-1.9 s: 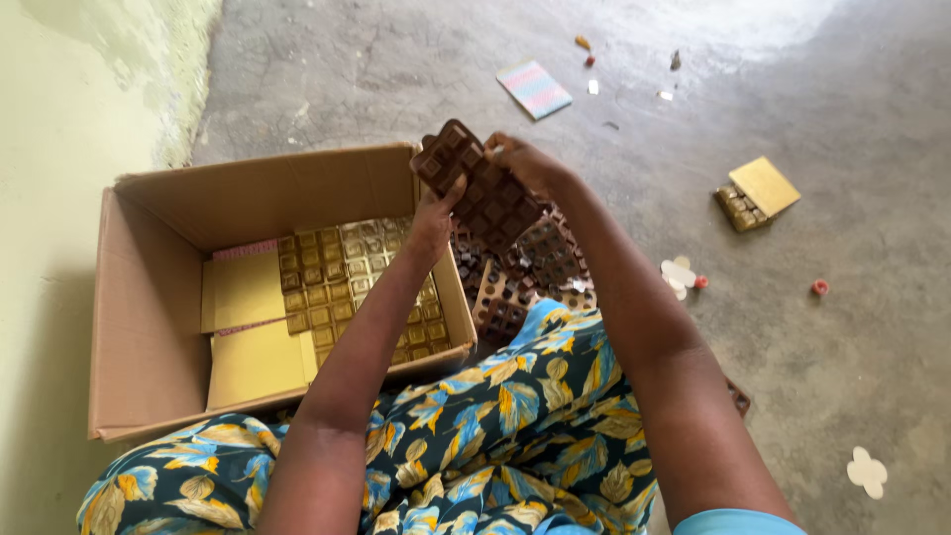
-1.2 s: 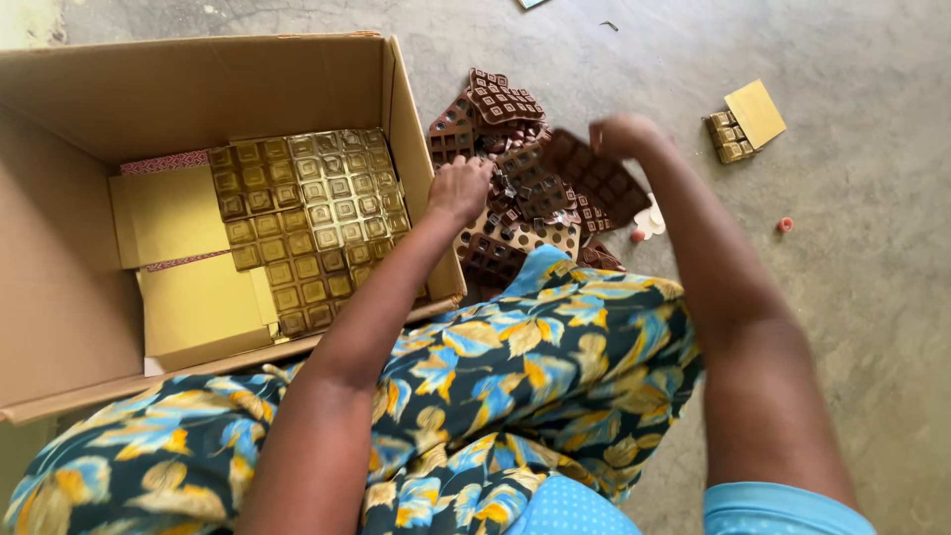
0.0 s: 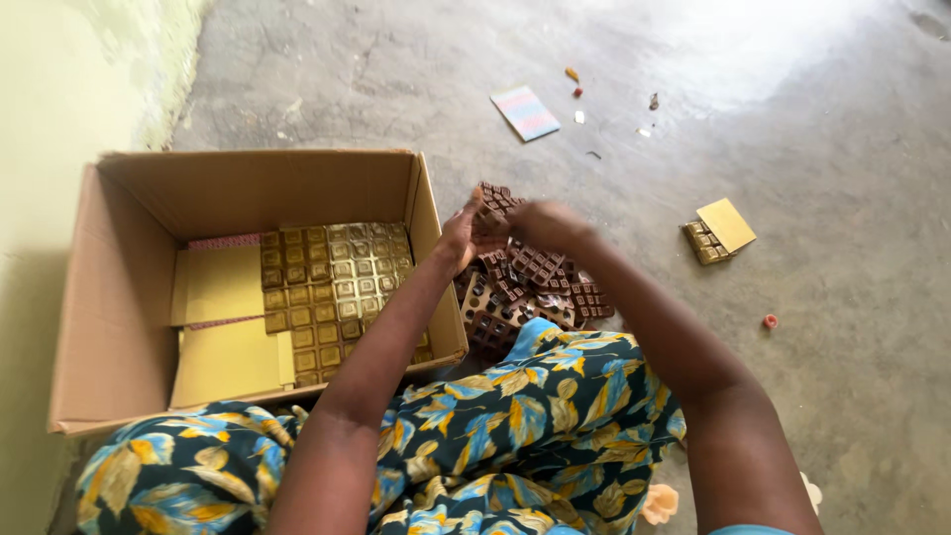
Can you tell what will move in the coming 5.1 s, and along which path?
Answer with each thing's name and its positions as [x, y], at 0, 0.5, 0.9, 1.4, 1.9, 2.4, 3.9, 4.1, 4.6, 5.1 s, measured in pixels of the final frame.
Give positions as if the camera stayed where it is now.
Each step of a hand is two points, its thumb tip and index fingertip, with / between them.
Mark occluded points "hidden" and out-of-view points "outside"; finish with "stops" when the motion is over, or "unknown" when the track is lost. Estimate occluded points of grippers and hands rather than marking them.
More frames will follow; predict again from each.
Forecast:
brown silicone chocolate mold: [492, 232] [496, 213] [502, 213] [494, 226] [489, 241] [490, 232] [475, 233] [476, 231] [469, 219] [484, 211]
left hand: [480, 202]/[482, 211] [484, 217]/[479, 197] [485, 197]/[488, 189] [472, 220]/[470, 208] [460, 223]/[457, 212] [482, 226]/[467, 205] [449, 221]/[445, 202] [448, 221]/[438, 204] [453, 208]/[443, 191] [468, 203]/[457, 195]
right hand: [513, 232]/[514, 233] [504, 194]/[502, 163] [507, 195]/[510, 188] [496, 207]/[493, 199] [482, 224]/[477, 215] [491, 204]/[489, 196] [489, 205]/[477, 206] [478, 213]/[471, 209] [472, 199]/[475, 185] [483, 182]/[483, 176]

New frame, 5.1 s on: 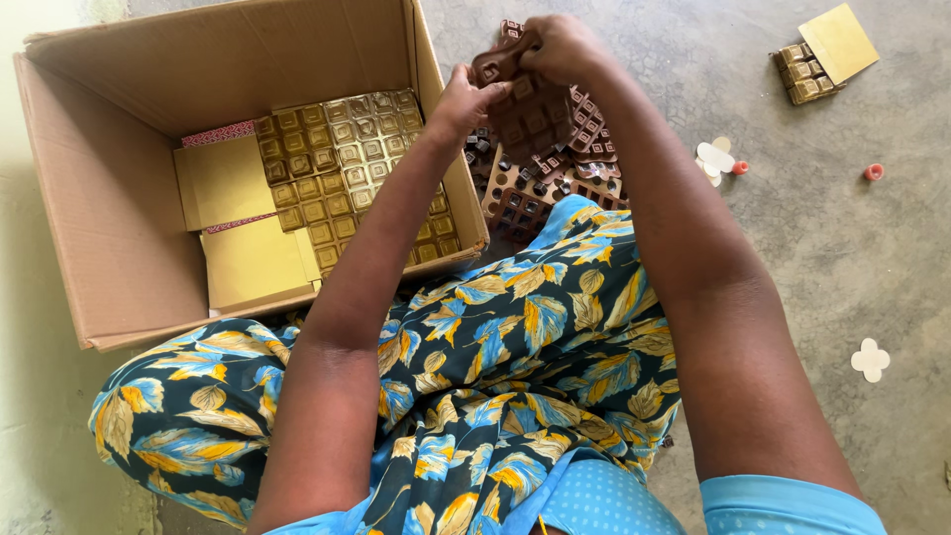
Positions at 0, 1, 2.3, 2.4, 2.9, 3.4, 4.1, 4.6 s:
brown silicone chocolate mold: [525, 101] [501, 109] [525, 78] [529, 75] [501, 104] [507, 93] [488, 85] [514, 77]
left hand: [507, 88]/[494, 76] [501, 105]/[478, 81] [508, 125]/[494, 67] [509, 114]/[502, 76] [485, 97]/[477, 82] [515, 101]/[508, 78] [484, 87]/[478, 61] [496, 69]/[488, 67]
right hand: [527, 61]/[527, 52] [527, 100]/[509, 69] [546, 48]/[536, 24] [550, 48]/[548, 31] [518, 49]/[513, 36] [519, 36]/[524, 38] [509, 76]/[506, 66] [538, 22]/[537, 33]

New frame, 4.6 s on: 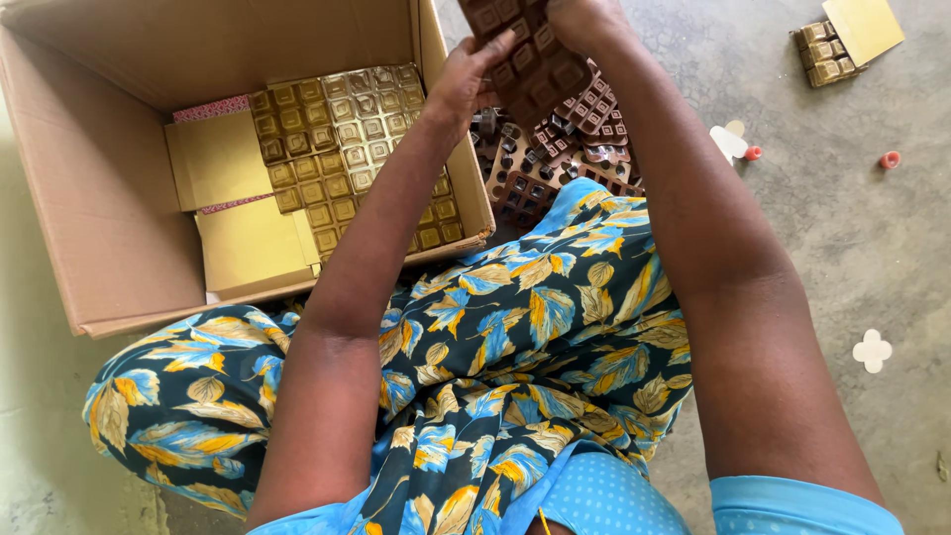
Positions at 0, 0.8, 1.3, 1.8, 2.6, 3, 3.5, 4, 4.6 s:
brown silicone chocolate mold: [525, 52] [491, 63] [493, 59] [501, 59] [503, 62] [512, 56] [495, 57] [501, 44] [496, 37]
left hand: [507, 43]/[498, 40] [509, 81]/[472, 56] [499, 75]/[468, 51] [491, 79]/[479, 46] [483, 60]/[472, 49] [514, 74]/[489, 51] [486, 46]/[465, 36] [508, 68]/[454, 21] [507, 73]/[484, 20]
right hand: outside/[550, 4] [517, 57]/[507, 22] [520, 85]/[524, 50] [528, 54]/[522, 27] [516, 59]/[507, 30] [542, 41]/[530, 19] [510, 42]/[507, 11] [527, 48]/[540, 43] [505, 69]/[506, 63]

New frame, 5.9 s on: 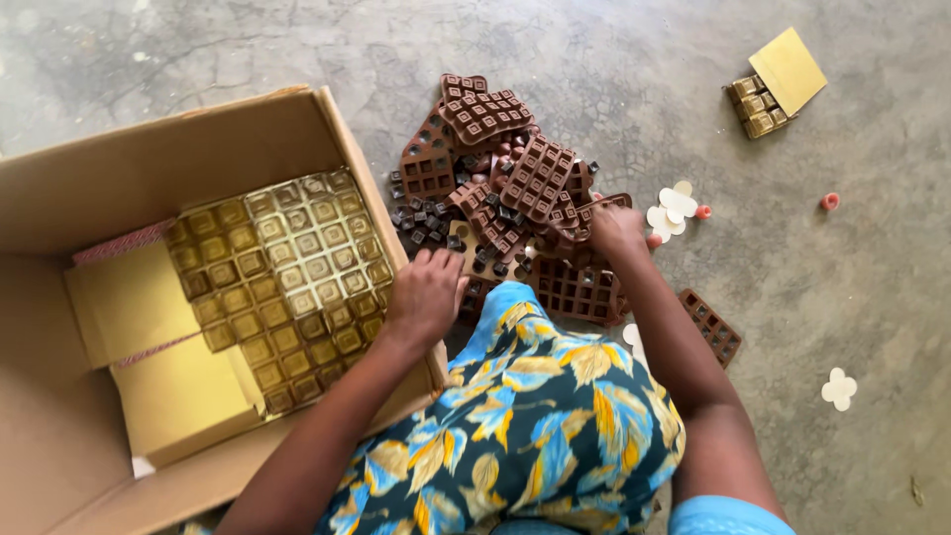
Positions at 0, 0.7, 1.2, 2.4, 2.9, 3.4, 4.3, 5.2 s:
brown silicone chocolate mold: [597, 217] [595, 208] [601, 212] [484, 226] [485, 219] [482, 213] [487, 204] [478, 209]
left hand: [468, 281]/[455, 262] [471, 270]/[455, 249] [468, 270]/[457, 248] [465, 237]/[456, 205] [469, 236]/[465, 198] [464, 233]/[462, 193] [480, 223]/[458, 188] [470, 246]/[469, 216]
right hand: [596, 229]/[600, 226] [587, 247]/[601, 230] [610, 204]/[605, 212] [495, 220]/[486, 226] [482, 242]/[478, 223] [475, 260]/[476, 243] [482, 246]/[489, 220] [478, 253]/[479, 228]

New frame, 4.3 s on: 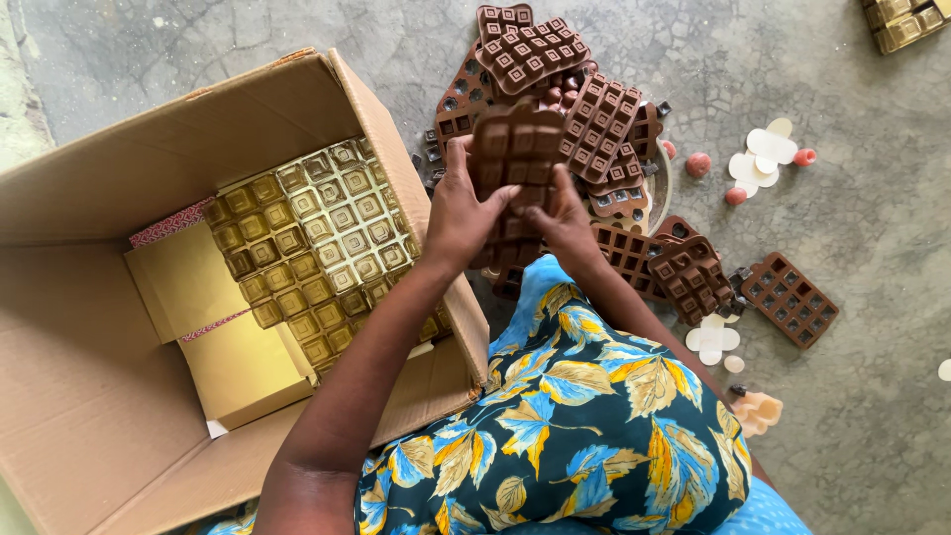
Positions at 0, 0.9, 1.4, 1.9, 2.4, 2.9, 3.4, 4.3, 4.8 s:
left hand: [513, 184]/[484, 143] [504, 209]/[501, 173] [510, 215]/[486, 179] [491, 198]/[490, 169] [500, 196]/[484, 169] [501, 214]/[495, 165] [477, 203]/[472, 164] [500, 218]/[485, 151] [500, 218]/[488, 169]
right hand: [520, 205]/[528, 170] [517, 210]/[518, 178] [520, 210]/[522, 179] [511, 213]/[533, 165] [519, 208]/[543, 159] [523, 209]/[547, 165] [512, 228]/[537, 163] [526, 215]/[524, 183] [516, 219]/[516, 185]

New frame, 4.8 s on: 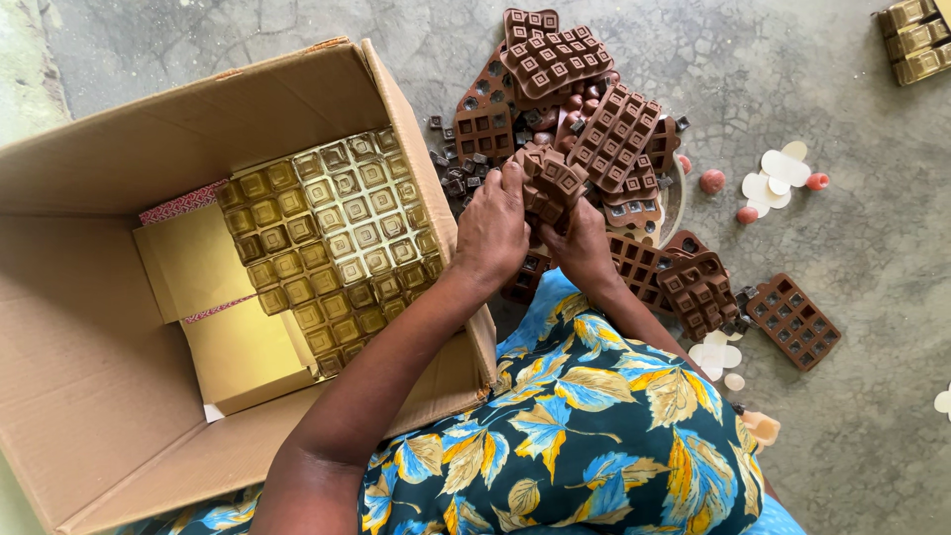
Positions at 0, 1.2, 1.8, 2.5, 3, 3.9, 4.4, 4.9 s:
brown silicone chocolate mold: [550, 186] [575, 180] [676, 224] stops
brown silicone chocolate mold: [528, 275] [528, 275] [518, 277] [555, 185] [550, 183] [545, 220] [544, 222] [543, 206]
left hand: [520, 218]/[513, 169] [549, 216]/[520, 175] [542, 211]/[516, 180] [512, 150]/[514, 137] [538, 185]/[539, 155] [532, 209]/[540, 183] [533, 204]/[538, 193] [528, 186]/[527, 176]
right hand: [537, 221]/[539, 187] [597, 209]/[592, 195] [540, 262]/[534, 250] [572, 191]/[589, 180] [571, 186]/[590, 160] [547, 211]/[563, 202] [551, 228]/[553, 205] [544, 214]/[541, 192]

